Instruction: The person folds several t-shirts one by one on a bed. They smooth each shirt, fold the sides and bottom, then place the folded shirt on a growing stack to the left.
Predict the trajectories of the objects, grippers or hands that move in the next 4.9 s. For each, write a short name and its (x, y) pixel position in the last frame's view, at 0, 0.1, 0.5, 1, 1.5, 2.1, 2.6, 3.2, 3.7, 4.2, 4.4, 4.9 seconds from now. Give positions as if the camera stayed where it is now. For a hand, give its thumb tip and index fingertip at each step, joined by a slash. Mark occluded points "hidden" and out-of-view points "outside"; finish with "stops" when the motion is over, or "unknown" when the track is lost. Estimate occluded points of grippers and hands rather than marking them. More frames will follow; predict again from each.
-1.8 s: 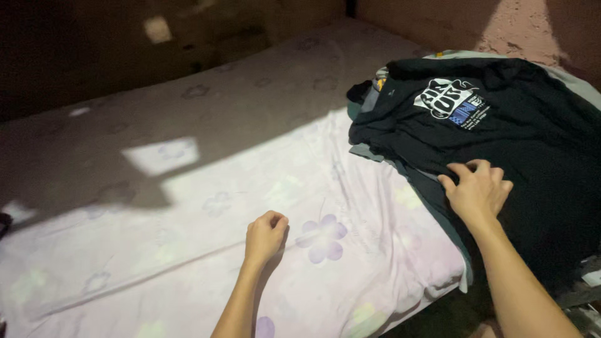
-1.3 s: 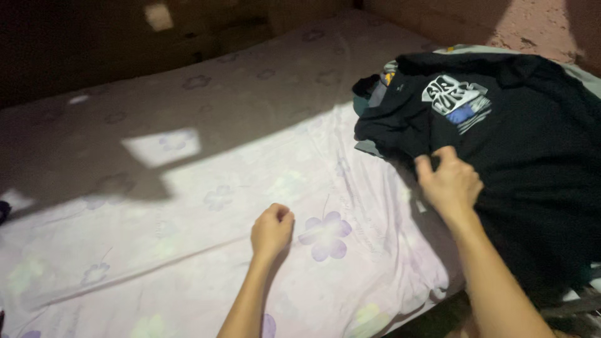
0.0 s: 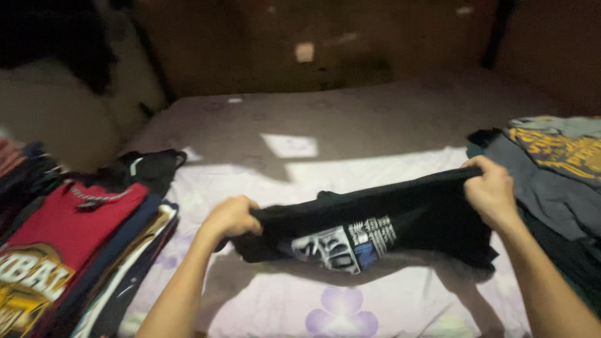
black Rip Curl t-shirt: (371, 228) (366, 212) (301, 236) (297, 231) (313, 231) (303, 253) (325, 264) (329, 222) (319, 196) (318, 209) (318, 221) (326, 224)
left hand: (260, 228)/(260, 216) (243, 196)/(244, 193) (185, 210)/(192, 190) (123, 175)/(126, 165) (180, 164)/(179, 156) (129, 217)/(142, 184) (206, 218)/(215, 205) (232, 177)/(229, 178) (246, 186)/(236, 178) (224, 249)/(219, 250) (217, 243)/(212, 243) (272, 291)/(271, 284)
right hand: (478, 181)/(466, 168) (478, 172)/(466, 164) (464, 175)/(450, 147) (481, 156)/(464, 142) (461, 159)/(459, 157) (477, 189)/(473, 180) (445, 216)/(449, 219) (429, 168)/(434, 176) (398, 196)/(405, 180) (445, 240)/(448, 219) (451, 247)/(456, 223) (453, 250)/(459, 229)

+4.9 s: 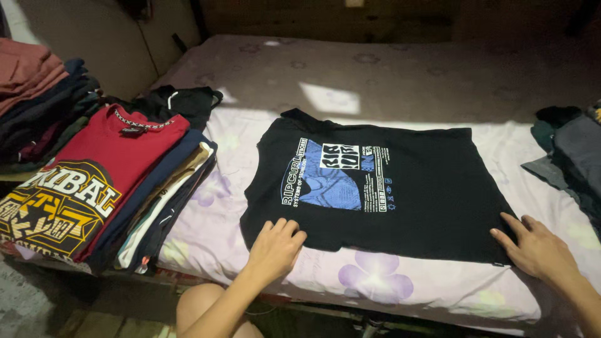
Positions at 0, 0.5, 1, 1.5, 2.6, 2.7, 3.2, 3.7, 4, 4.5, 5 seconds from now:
left hand: (301, 250)/(300, 242) (313, 254)/(313, 248) (300, 216)/(299, 212) (254, 219)/(254, 218) (260, 209)/(264, 206) (243, 218)/(249, 217) (238, 207)/(230, 206) (262, 205)/(256, 190) (248, 208)/(241, 199) (265, 279)/(272, 258) (259, 238)/(258, 233)
right hand: (496, 234)/(506, 213) (492, 230)/(505, 212) (384, 241)/(380, 220) (339, 221)/(337, 219) (337, 221)/(339, 221) (346, 232)/(342, 239) (318, 261)/(317, 220) (449, 225)/(455, 199) (490, 246)/(494, 219) (520, 267)/(520, 253) (534, 260)/(528, 251)

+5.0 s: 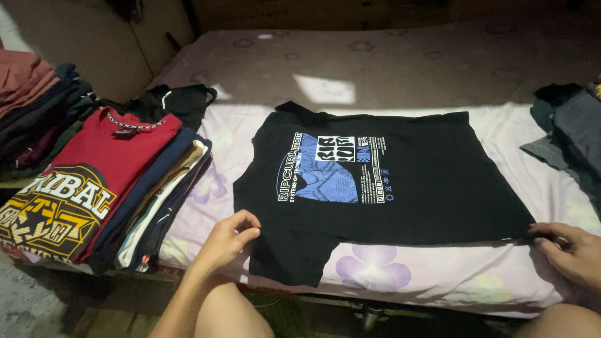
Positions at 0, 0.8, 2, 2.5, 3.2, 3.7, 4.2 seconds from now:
black Rip Curl t-shirt: (371, 178) (371, 151) (369, 191) (370, 193) (368, 191) stops
left hand: (257, 233)/(256, 229) (250, 140)/(250, 143) (264, 208)/(269, 188) (257, 168)/(253, 163) (273, 175)/(268, 169) (290, 198)/(284, 178) (261, 188)/(248, 180)
right hand: (539, 244)/(533, 235) (517, 184)/(518, 185) (499, 219)/(502, 204) (499, 212)/(502, 206) (498, 212)/(502, 205) (464, 208)/(475, 195) (473, 203)/(488, 185)

